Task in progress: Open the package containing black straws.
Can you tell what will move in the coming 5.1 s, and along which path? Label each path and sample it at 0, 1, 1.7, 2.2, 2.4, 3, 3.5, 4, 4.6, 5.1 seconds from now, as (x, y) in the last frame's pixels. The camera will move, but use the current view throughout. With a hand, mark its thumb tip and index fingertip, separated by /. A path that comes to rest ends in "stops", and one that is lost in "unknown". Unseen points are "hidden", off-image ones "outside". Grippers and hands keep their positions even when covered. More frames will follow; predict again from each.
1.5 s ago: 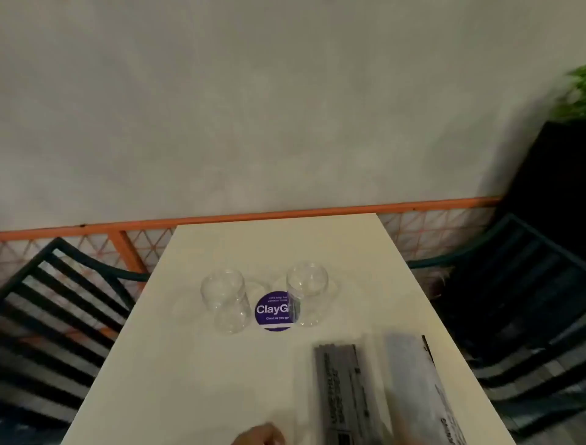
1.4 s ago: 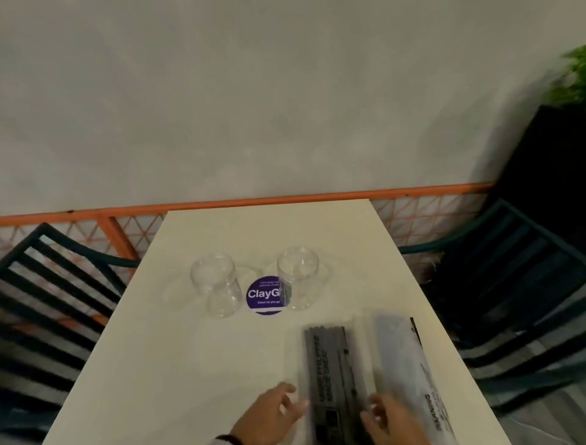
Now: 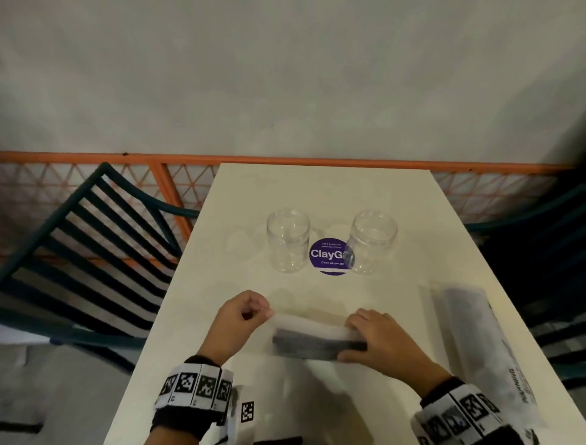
frosted plastic bag: (319, 336) (336, 346) (334, 340) (316, 322) (315, 321) (320, 324) (316, 312) (311, 322) (316, 317) (322, 302)
bundle of black straws: (319, 347) (337, 379) (331, 377) (312, 364) (310, 354) (316, 349) (310, 346) (314, 359) (319, 349) (320, 328)
left hand: (271, 312)/(268, 312) (285, 300)/(278, 300) (275, 293)/(276, 293) (235, 272)/(238, 271) (253, 266)/(251, 257) (306, 280)/(297, 296) (293, 287)/(296, 264) (279, 296)/(272, 280) (261, 286)/(267, 279) (271, 286)/(271, 277)
right hand: (333, 347)/(341, 326) (365, 287)/(362, 277) (304, 291)/(303, 292) (391, 269)/(389, 274) (394, 279)/(393, 282) (381, 284)/(381, 282) (354, 272)/(355, 261) (352, 295)/(341, 294) (360, 280)/(351, 275) (379, 263)/(361, 262)

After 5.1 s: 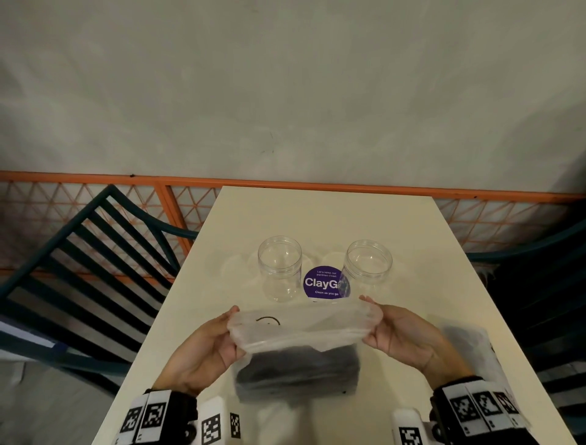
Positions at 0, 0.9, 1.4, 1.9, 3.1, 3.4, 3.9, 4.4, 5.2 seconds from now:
frosted plastic bag: (300, 344) (293, 348) (299, 338) (304, 333) (307, 342) (306, 340) (306, 350) (314, 352) (312, 355)
bundle of black straws: (297, 373) (291, 379) (297, 367) (303, 357) (307, 334) (307, 359) (312, 337) (303, 371) (311, 341)
left hand: (244, 328)/(249, 315) (243, 311)/(255, 315) (254, 334)/(265, 320) (258, 338)/(249, 307) (269, 330)/(253, 310) (260, 343)/(248, 328) (251, 322)/(256, 335) (266, 340)/(270, 340) (258, 347)/(285, 350)
right hand: (361, 305)/(346, 300) (346, 322)/(333, 310) (356, 314)/(342, 304) (358, 310)/(371, 300) (356, 320)/(357, 316) (373, 318)/(368, 315) (360, 324)/(352, 323) (376, 331)/(374, 328) (356, 327)/(365, 326)

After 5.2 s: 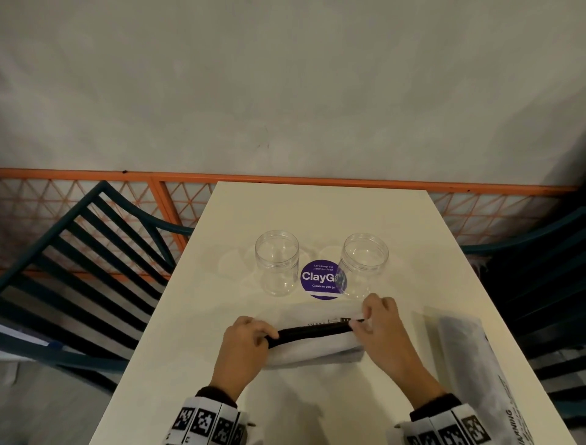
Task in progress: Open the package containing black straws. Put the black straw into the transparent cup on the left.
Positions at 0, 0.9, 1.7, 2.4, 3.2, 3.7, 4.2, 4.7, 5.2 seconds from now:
frosted plastic bag: (311, 347) (296, 350) (306, 328) (300, 331) (293, 330) (278, 338) (277, 351) (298, 374) (287, 354)
bundle of black straws: (309, 333) (291, 330) (295, 335) (311, 327) (316, 322) (305, 321) (302, 329) (295, 285) (295, 320)
left hand: (257, 340)/(284, 342) (267, 321)/(285, 301) (254, 318)/(255, 296) (264, 318)/(262, 299) (272, 312)/(256, 321) (259, 320)/(271, 316) (254, 321)/(255, 317) (334, 312)/(332, 289) (299, 344)/(264, 270)
right hand: (354, 318)/(363, 317) (284, 334)/(273, 317) (320, 319)/(308, 297) (325, 327)/(320, 294) (308, 321)/(314, 284) (290, 360)/(297, 300) (292, 373)/(296, 313) (298, 357)/(294, 305) (300, 353)/(294, 317)

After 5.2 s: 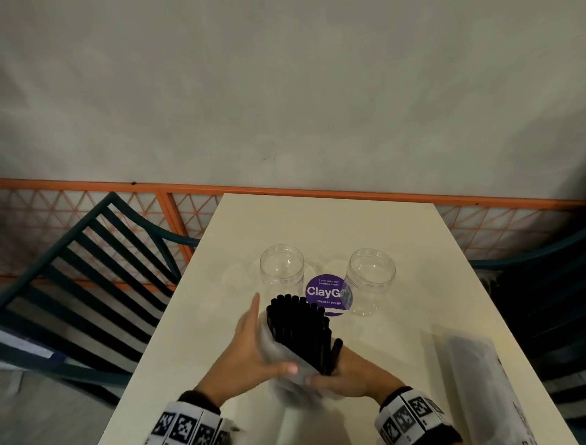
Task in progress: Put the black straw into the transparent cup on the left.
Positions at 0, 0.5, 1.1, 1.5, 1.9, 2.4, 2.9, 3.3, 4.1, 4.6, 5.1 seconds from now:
frosted plastic bag: (291, 376) (293, 375) (303, 361) (296, 358) (305, 350) (305, 349) (306, 355) (313, 357) (314, 363) (307, 365) (343, 316)
bundle of black straws: (299, 339) (297, 338) (298, 322) (290, 311) (302, 305) (297, 309) (288, 311) (296, 309) (292, 297) (289, 290) (314, 286)
left hand: (303, 367)/(268, 287) (274, 337)/(258, 310) (276, 336)/(262, 326) (283, 332)/(274, 336) (304, 342)/(290, 345) (313, 354)/(301, 353) (308, 354)/(310, 350) (305, 347)/(317, 337) (326, 307)/(321, 307) (314, 295)/(313, 295) (282, 259)/(288, 235)
right hand: (304, 374)/(298, 335) (316, 393)/(304, 336) (334, 335)/(326, 313) (308, 345)/(313, 327) (323, 340)/(327, 340) (314, 345)/(318, 319) (315, 342)/(311, 331) (320, 349)/(319, 338) (313, 365)/(318, 349) (318, 350)/(314, 345) (350, 306)/(343, 294)

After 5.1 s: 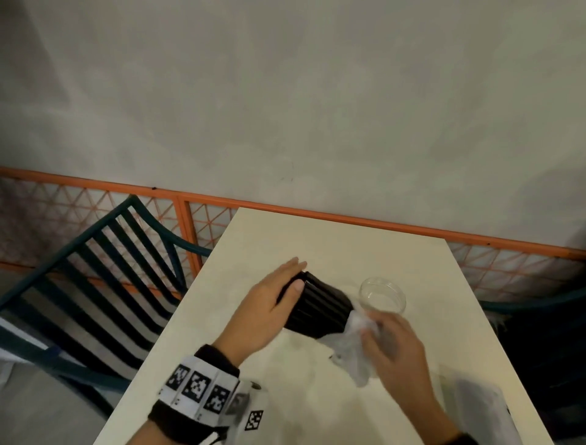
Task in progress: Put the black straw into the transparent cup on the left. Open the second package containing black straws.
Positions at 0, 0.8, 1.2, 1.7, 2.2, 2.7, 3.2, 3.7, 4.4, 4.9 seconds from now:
frosted plastic bag: (355, 344) (336, 219) (322, 208) (306, 226) (332, 196) (328, 241) (331, 388) outside (266, 432) (238, 399)
bundle of black straws: (326, 310) (322, 261) (307, 264) (292, 292) (301, 280) stops
left hand: (301, 280)/(308, 257) (326, 295)/(282, 251) (316, 287)/(284, 263) (303, 297)/(262, 250) (295, 293)/(271, 246) (323, 313)/(309, 279) (298, 386)/(292, 370) outside (232, 439)/(221, 424) (183, 421)/(201, 387)
right hand: (363, 335)/(357, 322) (336, 273)/(331, 258) (314, 257)/(312, 255) (296, 290)/(284, 274) (319, 231)/(307, 225) (323, 271)/(349, 208) outside/(331, 360) (382, 349)/(369, 381) (306, 396)/(311, 384) (307, 379)/(308, 373)

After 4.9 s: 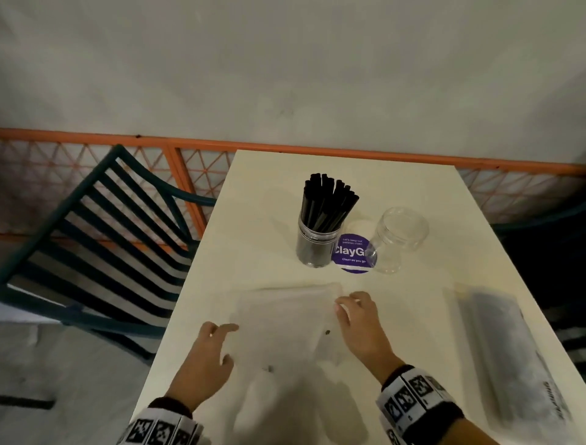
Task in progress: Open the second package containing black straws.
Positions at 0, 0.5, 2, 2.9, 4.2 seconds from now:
frosted plastic bag: (286, 328) (278, 345) (343, 367) stops
black-edged zip package of straws: (513, 358) (513, 358) (411, 343) (430, 354) (441, 362)
left hand: (227, 353)/(238, 323) (275, 371)/(266, 333) (383, 325)/(393, 327) (524, 302)/(504, 294) (402, 293)/(410, 275)
right hand: (338, 306)/(337, 301) (294, 355)/(293, 339) (446, 366)/(424, 318) (495, 304)/(495, 301) (517, 295)/(519, 288)

